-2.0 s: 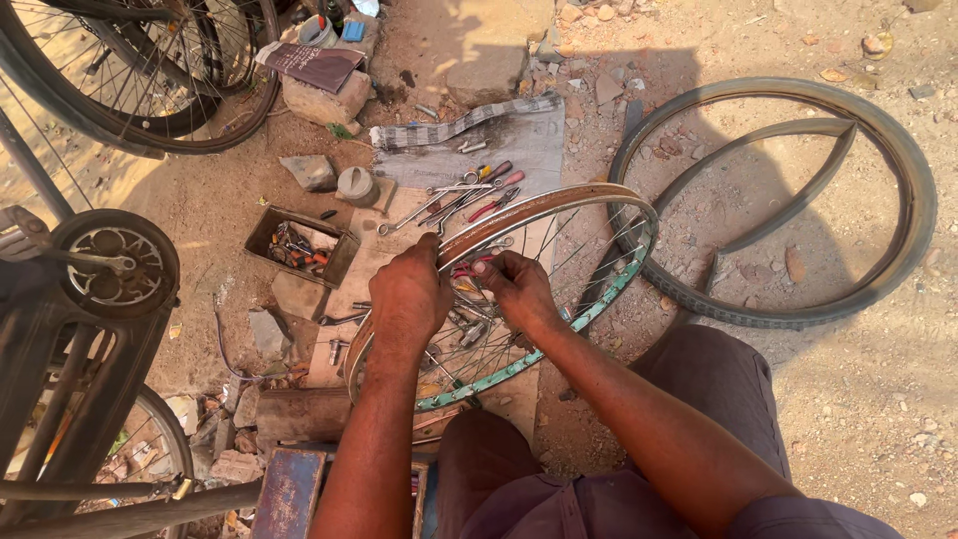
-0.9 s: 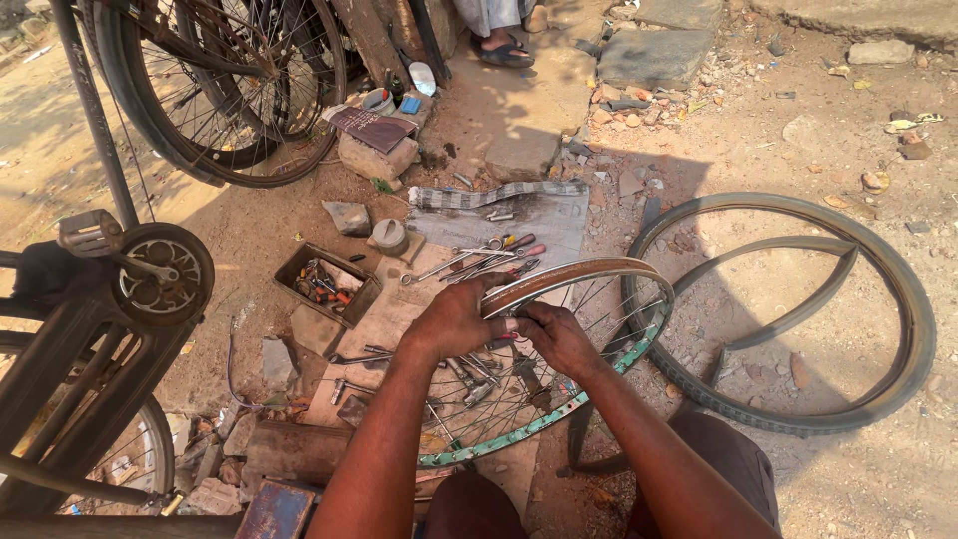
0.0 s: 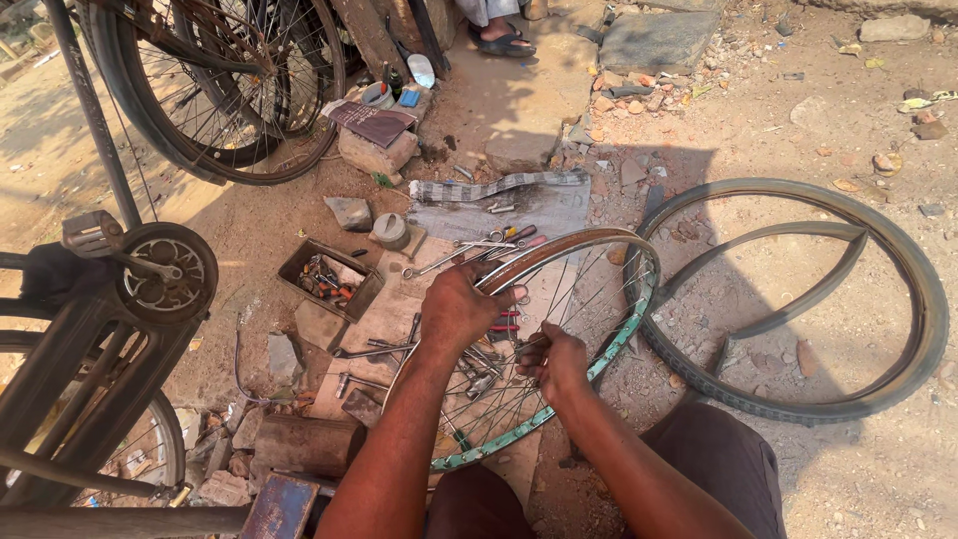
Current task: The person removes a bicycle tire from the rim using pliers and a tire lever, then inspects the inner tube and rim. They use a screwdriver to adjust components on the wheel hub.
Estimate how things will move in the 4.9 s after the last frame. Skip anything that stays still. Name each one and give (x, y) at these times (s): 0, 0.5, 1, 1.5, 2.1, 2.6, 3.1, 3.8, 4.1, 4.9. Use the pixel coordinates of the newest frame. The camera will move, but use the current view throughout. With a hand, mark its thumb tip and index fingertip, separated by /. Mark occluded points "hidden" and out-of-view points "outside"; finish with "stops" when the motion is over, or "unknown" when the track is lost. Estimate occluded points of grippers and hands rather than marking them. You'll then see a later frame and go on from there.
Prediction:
bicycle wheel with rusty green rim: (519, 350) (508, 357) (522, 344) (512, 349) (524, 350) (533, 348) (537, 352) (495, 358) (491, 367) (478, 369)
left hand: (522, 297)/(491, 269) (523, 298)/(490, 286) (523, 288)/(490, 272) (530, 292)/(501, 278) (532, 299)/(501, 294) (529, 310)/(495, 306) (524, 318)/(498, 299) (509, 314)/(496, 294) (506, 314)/(504, 295) (493, 319)/(488, 300)
right hand: (543, 326)/(534, 348) (516, 325)/(538, 320) (497, 350)/(508, 360) (501, 338)/(508, 363) (505, 353)/(507, 345) (511, 359)/(515, 351) (535, 336)/(540, 339) (510, 355)/(517, 352) (510, 354)/(518, 354) (504, 352)/(509, 367)

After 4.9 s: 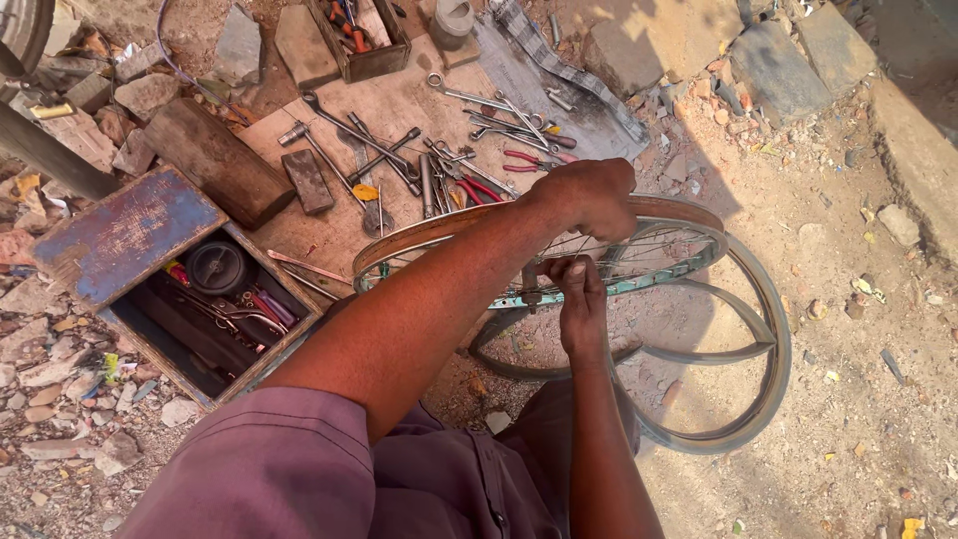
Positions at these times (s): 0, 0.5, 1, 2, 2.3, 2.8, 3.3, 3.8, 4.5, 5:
bicycle wheel with rusty green rim: (539, 258) (551, 274) (560, 254) (599, 267) (603, 266) (618, 290) (629, 275) (639, 280) (634, 268) (631, 270)
bent wire spoke: hidden hidden (605, 228) (660, 191) (660, 184) hidden hidden hidden hidden hidden
thin metal spoke: hidden hidden hidden hidden hidden hidden hidden hidden (710, 254) (648, 237)
left hand: (605, 231)/(601, 207) (612, 262)/(619, 232) (645, 245)/(635, 180) (632, 198)/(625, 189) (636, 188)/(628, 182) (649, 223)/(659, 200) (664, 237)/(720, 200) (649, 229)/(709, 195) (639, 195)/(694, 155) (657, 214)/(676, 167)
right hand: (577, 264)/(553, 274) (574, 243)/(565, 256) (588, 263)/(579, 275) (582, 265)/(586, 263) (629, 279)/(628, 275) (687, 259)/(679, 243) (681, 220)/(666, 210) (677, 225)/(664, 229) (705, 256)/(679, 253) (645, 241)/(624, 256)

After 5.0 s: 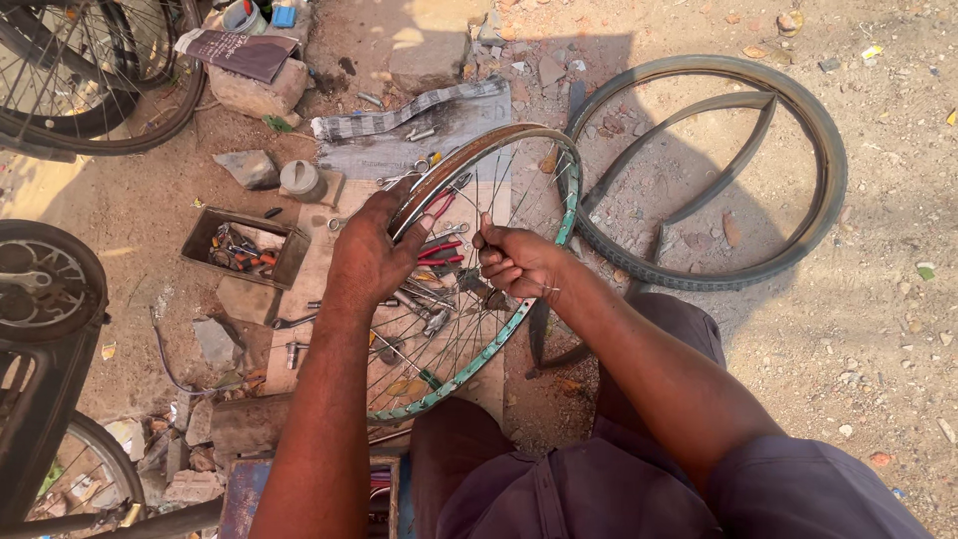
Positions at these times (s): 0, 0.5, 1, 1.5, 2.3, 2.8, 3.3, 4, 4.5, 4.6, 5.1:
bicycle wheel with rusty green rim: (461, 275) (463, 276) (442, 282) (444, 298) (432, 299) (433, 299) (423, 306) (419, 285) (423, 286) (416, 278) (429, 296)
thin metal spoke: (482, 217) (485, 214) (459, 231) (430, 252) (425, 254) (411, 252) (377, 212) hidden hidden hidden hidden
left hand: (427, 228)/(408, 183) (441, 235)/(417, 187) (422, 224)/(421, 203) (405, 246)/(408, 225) (382, 241)/(380, 233) (384, 240)/(383, 234) (375, 225)/(375, 215) (13, 358)/(0, 362) (321, 372)/(310, 376) (292, 342)/(285, 347) (307, 375)/(271, 332)
right hand: (484, 221)/(481, 248) (493, 216)/(478, 237) (476, 234)/(464, 259) (453, 257)/(439, 258) (438, 267)/(422, 259) (438, 261)/(428, 251) (436, 205)/(444, 191) (453, 168)/(464, 187) (508, 138)/(531, 175) (528, 123)/(533, 167) (601, 173)/(587, 205)

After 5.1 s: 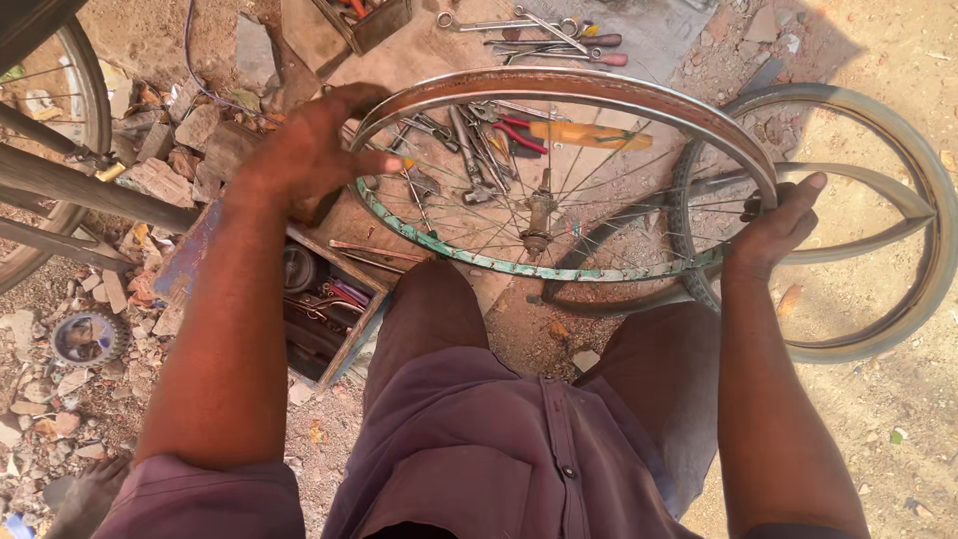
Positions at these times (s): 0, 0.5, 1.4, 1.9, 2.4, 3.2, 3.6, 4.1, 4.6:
bicycle wheel with rusty green rim: (561, 180) (580, 158) (553, 174) (555, 187) (587, 161) (637, 180) (653, 188) (677, 200) (655, 194)
thin metal spoke: hidden hidden hidden hidden hidden (586, 181) (591, 188) (604, 181) (596, 163)
left hand: (407, 175)/(393, 104) (475, 98)/(467, 32) (389, 155)/(365, 133) (522, 166)/(520, 59) (404, 145)/(384, 102) (552, 170)/(548, 107) (568, 176)/(565, 111) (619, 157)/(625, 131) (567, 144)/(591, 107)
right hand: (821, 180)/(764, 198) (852, 145)/(782, 138) (798, 141)/(748, 172) (800, 127)/(749, 144) (893, 133)/(814, 151) (614, 193)/(614, 186) (610, 174)/(610, 158) (613, 174)/(610, 173) (602, 175)/(603, 157)

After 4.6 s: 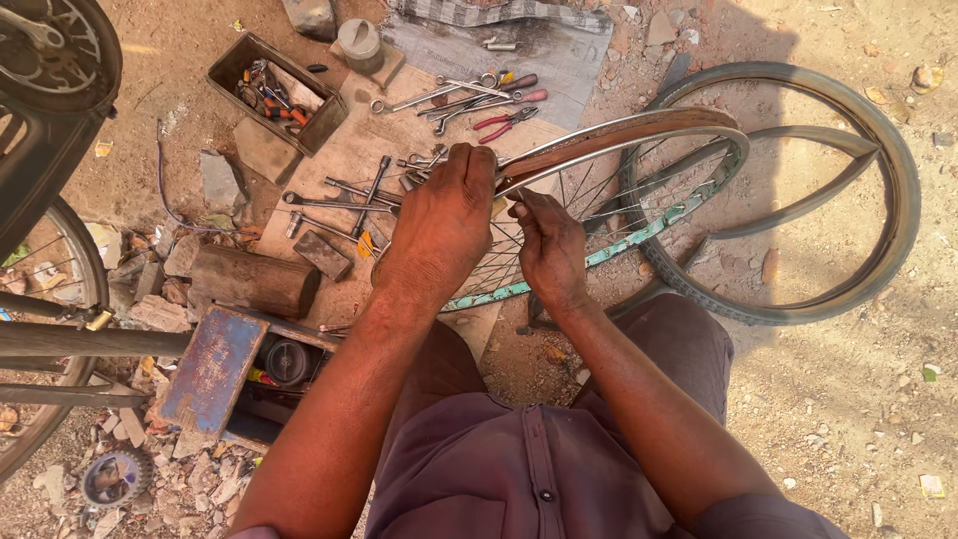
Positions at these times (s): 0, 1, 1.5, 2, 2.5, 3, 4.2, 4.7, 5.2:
bicycle wheel with rusty green rim: (566, 210) (539, 196) (531, 187) (534, 196) (556, 203) (504, 198) (505, 194) (491, 209) (530, 231)
thin metal spoke: (506, 198) (388, 134) hidden hidden hidden hidden hidden hidden hidden
left hand: (471, 190)/(479, 155) (325, 85)/(327, 73) (408, 214)/(398, 203) (401, 214)/(389, 190) (475, 210)/(452, 189) (494, 207)/(447, 110) (509, 225)/(488, 178) (504, 225)/(470, 185) (502, 262)/(494, 240)
right hand: (519, 204)/(515, 189) (477, 209)/(486, 169) (465, 249)/(475, 214) (456, 254)/(467, 218) (515, 262)/(510, 279) (512, 288)/(511, 291) (501, 299)/(495, 310) (559, 250)/(544, 260) (514, 241)/(599, 157)

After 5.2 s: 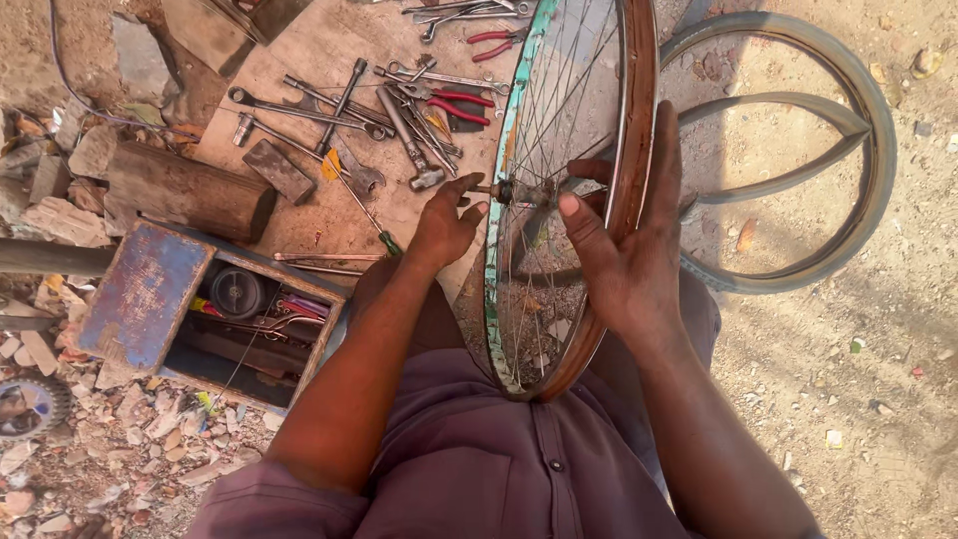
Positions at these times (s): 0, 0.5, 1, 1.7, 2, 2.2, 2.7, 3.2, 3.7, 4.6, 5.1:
bicycle wheel with rusty green rim: (572, 187) (550, 189) (548, 182) (552, 180) (551, 178) (549, 181) (546, 184) (547, 185) (547, 178) (546, 187) (544, 189)
small axle nut: (494, 190) (493, 200) (488, 196) (495, 197) (491, 194) (489, 195) (491, 200) (490, 197) (484, 190) (485, 190) (453, 206)
left hand: (482, 208)/(474, 181) (493, 201)/(490, 194) (467, 172)/(462, 157) (485, 208)/(491, 194) (466, 248)/(458, 227) (478, 212)/(485, 187) (490, 202)/(493, 196) (469, 177)/(472, 163) (497, 192)/(489, 185) (486, 172)/(466, 172) (465, 211)/(461, 219)
right hand: (557, 197)/(670, 110) (555, 210)/(662, 125) (554, 210)/(659, 121) (553, 210)/(659, 121) (556, 208)/(662, 118) (553, 213)/(657, 121) (553, 213)/(658, 123) (555, 210)/(660, 122) (551, 209)/(662, 118) (552, 212)/(659, 122) (560, 215)/(670, 130)

